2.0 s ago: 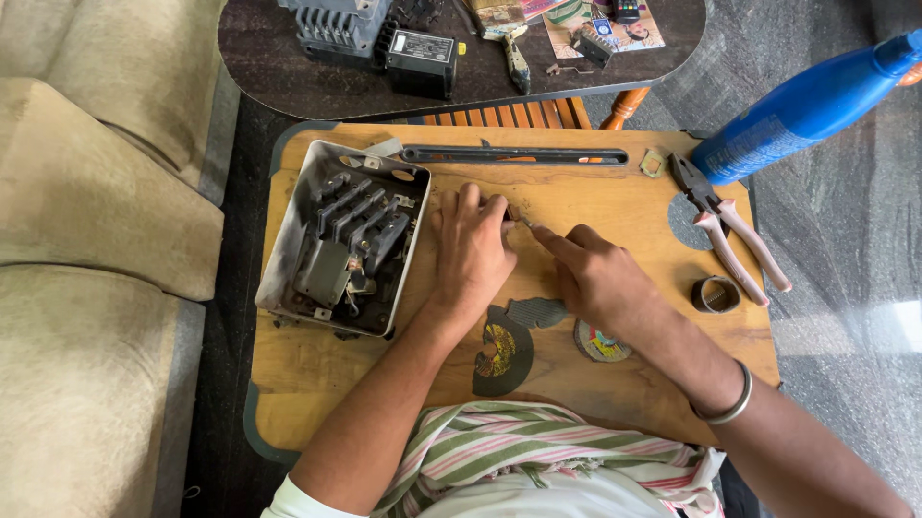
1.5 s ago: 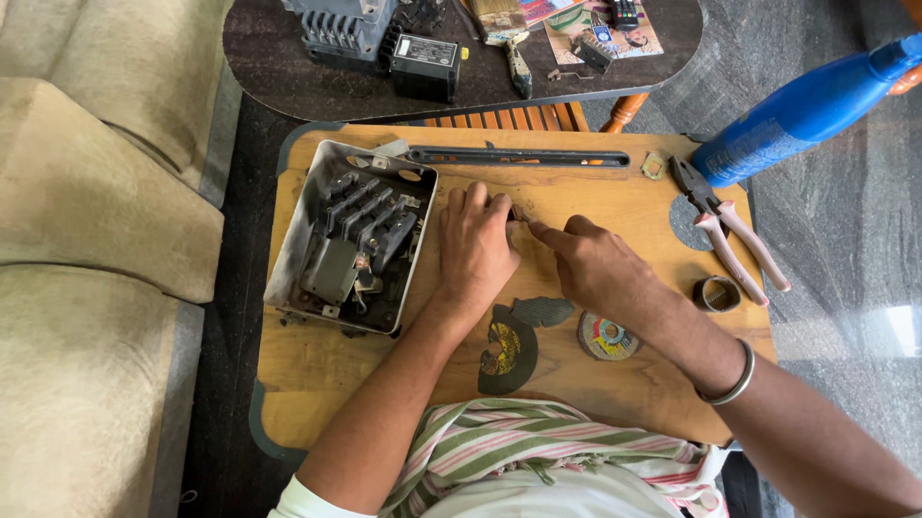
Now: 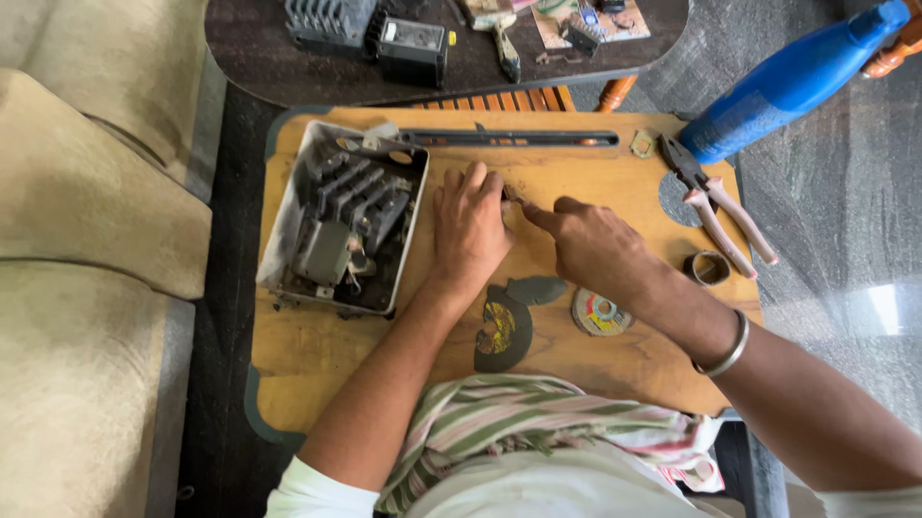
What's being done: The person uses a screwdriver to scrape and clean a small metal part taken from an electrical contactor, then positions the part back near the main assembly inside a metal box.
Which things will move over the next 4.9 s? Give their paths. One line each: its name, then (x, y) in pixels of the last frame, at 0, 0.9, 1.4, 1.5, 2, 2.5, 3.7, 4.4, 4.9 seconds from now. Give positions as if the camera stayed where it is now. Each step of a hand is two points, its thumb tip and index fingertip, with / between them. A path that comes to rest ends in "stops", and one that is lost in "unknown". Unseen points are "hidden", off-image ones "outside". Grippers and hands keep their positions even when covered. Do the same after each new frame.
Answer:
green-handled screwdriver: (591, 248) (594, 245) (595, 243) (592, 238) (597, 243) (635, 248) (621, 258) stops
small brown metal contactor part: (509, 194) (510, 196) (508, 197) (508, 197) (507, 196) (525, 210) stops
left hand: (497, 210)/(494, 196) (503, 207)/(495, 196) (499, 212)/(492, 200) (499, 214)/(493, 199) (498, 208)/(493, 198) (496, 211)/(524, 193) stops
right hand: (568, 242)/(523, 207) (569, 240)/(524, 201) (569, 237)/(523, 202) (566, 240)/(519, 202) (569, 240)/(522, 202) (590, 251)/(547, 220) (586, 265)/(544, 225) (585, 252)/(538, 222) (574, 252)/(537, 225)

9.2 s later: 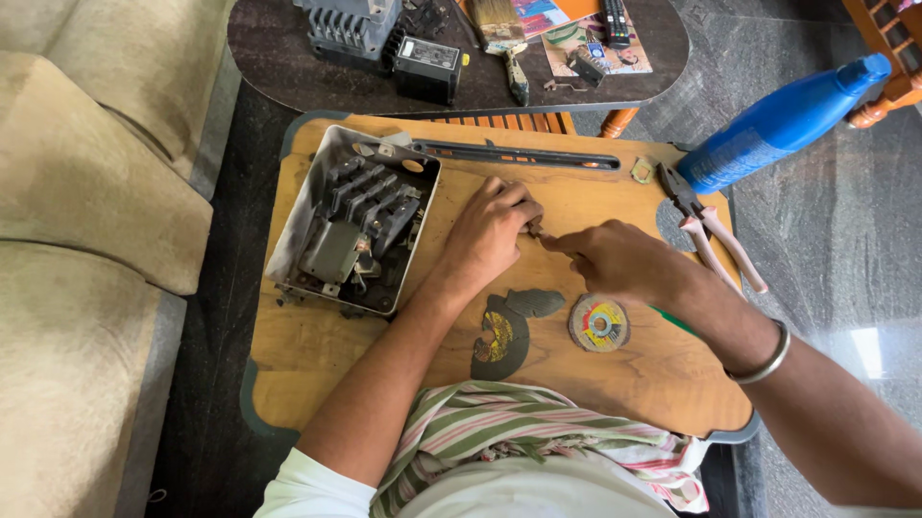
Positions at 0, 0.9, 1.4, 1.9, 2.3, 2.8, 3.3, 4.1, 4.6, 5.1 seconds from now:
green-handled screwdriver: (622, 288) (621, 289) (620, 293) (620, 289) (625, 290) (623, 287) (622, 286) (627, 286) (669, 287) (641, 296)
small brown metal contactor part: (533, 227) (534, 227) (531, 225) (532, 228) (535, 229) (535, 228) (535, 230) (531, 228) (542, 224) (528, 204)
left hand: (511, 228)/(537, 209) (508, 226)/(535, 211) (508, 225)/(535, 210) (509, 226)/(535, 210) (508, 230)/(534, 217) (510, 229)/(537, 215) (513, 229)/(537, 216) (514, 230)/(535, 214) (526, 228)/(540, 213) (535, 214)/(537, 191)
right hand: (580, 267)/(541, 243) (574, 272)/(541, 241) (578, 273)/(542, 246) (581, 270)/(544, 242) (579, 272)/(540, 246) (573, 268)/(534, 240) (582, 270)/(541, 244) (581, 264)/(550, 238) (625, 257)/(605, 218) (601, 273)/(574, 222)

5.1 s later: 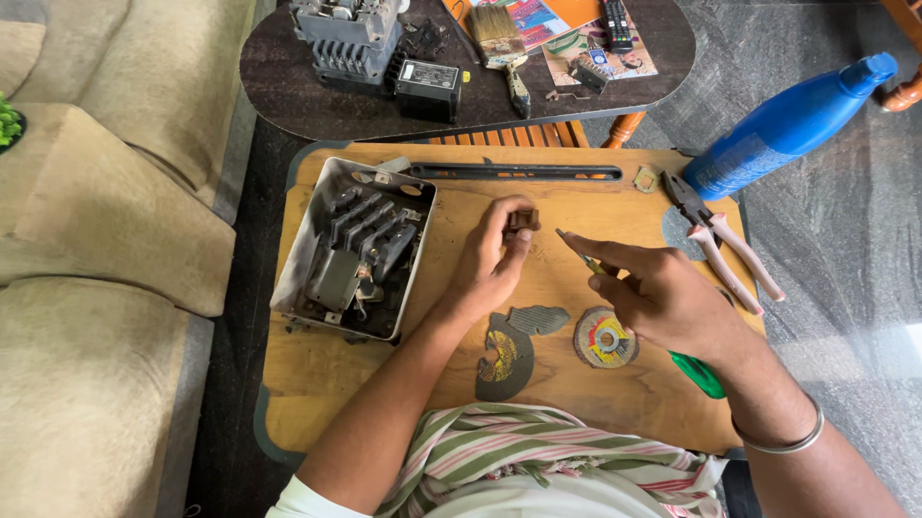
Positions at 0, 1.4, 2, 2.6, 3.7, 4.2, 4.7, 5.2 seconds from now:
green-handled screwdriver: (637, 309) (596, 316) (586, 309) (596, 313) (654, 312) (620, 321) (619, 326) (609, 311)
small brown metal contactor part: (523, 220) (516, 227) (511, 224) (514, 224) (535, 227) (526, 236) stops
left hand: (530, 230)/(531, 207) (510, 227)/(525, 208) (503, 227)/(518, 205) (510, 225)/(524, 206) (516, 223)/(523, 204) (507, 218)/(516, 201) (547, 275)/(508, 198) (548, 270)/(512, 200)
right hand: (596, 287)/(566, 238) (553, 276)/(531, 236) (546, 264)/(523, 222) (558, 274)/(532, 238) (618, 279)/(601, 235) (584, 293)/(560, 256) (573, 287)/(549, 260) (550, 259)/(530, 248)

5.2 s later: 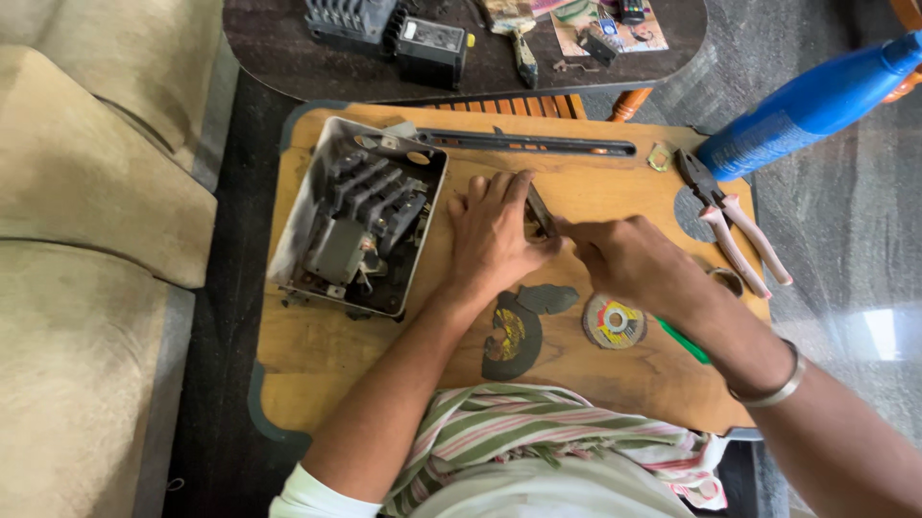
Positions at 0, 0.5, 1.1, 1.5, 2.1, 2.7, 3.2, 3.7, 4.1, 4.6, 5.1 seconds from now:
green-handled screwdriver: (631, 294) (646, 295) (624, 271) (614, 251) (617, 259) (618, 269) (642, 288) (638, 286) (627, 307) (625, 293) (614, 288)
left hand: (560, 249)/(526, 172) (555, 244)/(525, 172) (557, 238)/(525, 170) (557, 241)/(530, 174) (561, 239)/(528, 172) (560, 243)/(533, 174) (566, 258)/(540, 178) (543, 249)/(512, 170) stops
right hand: (569, 237)/(548, 225) (598, 255)/(561, 235) (576, 236)/(541, 221) (566, 221)/(529, 200) (574, 221)/(527, 201) (571, 225)/(535, 207) (598, 250)/(566, 207) (597, 252)/(569, 210) (576, 271)/(559, 242) (574, 258)/(544, 235) (571, 247)/(539, 228)

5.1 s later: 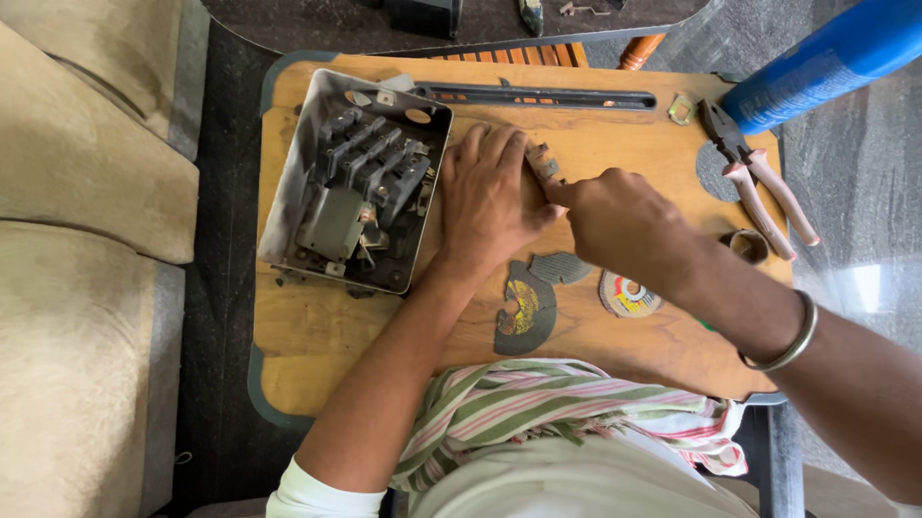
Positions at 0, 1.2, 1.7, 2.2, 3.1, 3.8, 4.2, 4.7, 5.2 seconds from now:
green-handled screwdriver: (637, 259) (640, 255) (666, 275) (654, 277) (653, 266) (648, 260) (706, 255) (703, 255) (675, 249)
small brown metal contactor part: (545, 171) (542, 170) (544, 169) (549, 177) (555, 182) (559, 176) (565, 191) (580, 186) (573, 183)
left hand: (552, 215)/(520, 136) (557, 209)/(517, 133) (557, 207)/(517, 133) (584, 206)/(506, 160) (560, 201)/(550, 177) (552, 194)/(551, 161) (562, 203)/(570, 161) (557, 186)/(587, 156) (563, 199)/(585, 166)
right hand: (591, 216)/(554, 195) (585, 211)/(550, 192) (613, 226)/(592, 201) (604, 228)/(580, 205) (603, 212)/(572, 191) (603, 217)/(592, 185) (663, 224)/(645, 177) (656, 226)/(645, 180) (624, 234)/(616, 211)

